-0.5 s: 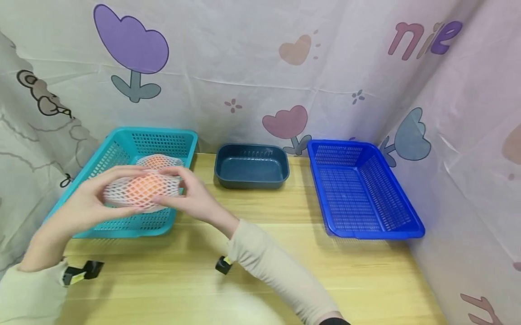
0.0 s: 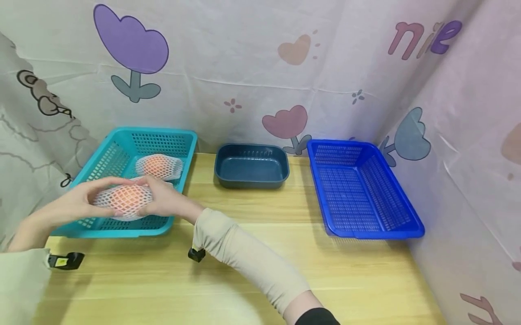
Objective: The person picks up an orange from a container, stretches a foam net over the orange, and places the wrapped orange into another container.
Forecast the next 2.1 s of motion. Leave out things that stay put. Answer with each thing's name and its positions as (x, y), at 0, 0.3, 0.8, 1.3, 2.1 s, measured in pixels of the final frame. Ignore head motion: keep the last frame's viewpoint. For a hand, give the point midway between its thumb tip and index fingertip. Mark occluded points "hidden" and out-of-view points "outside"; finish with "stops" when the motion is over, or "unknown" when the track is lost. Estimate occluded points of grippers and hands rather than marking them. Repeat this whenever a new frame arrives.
orange wrapped in white foam net: (126, 199) (128, 208) (130, 214) stops
left hand: (116, 198) (124, 208) (124, 215) (120, 217) (129, 211)
right hand: (125, 198) (131, 205) (133, 212) stops

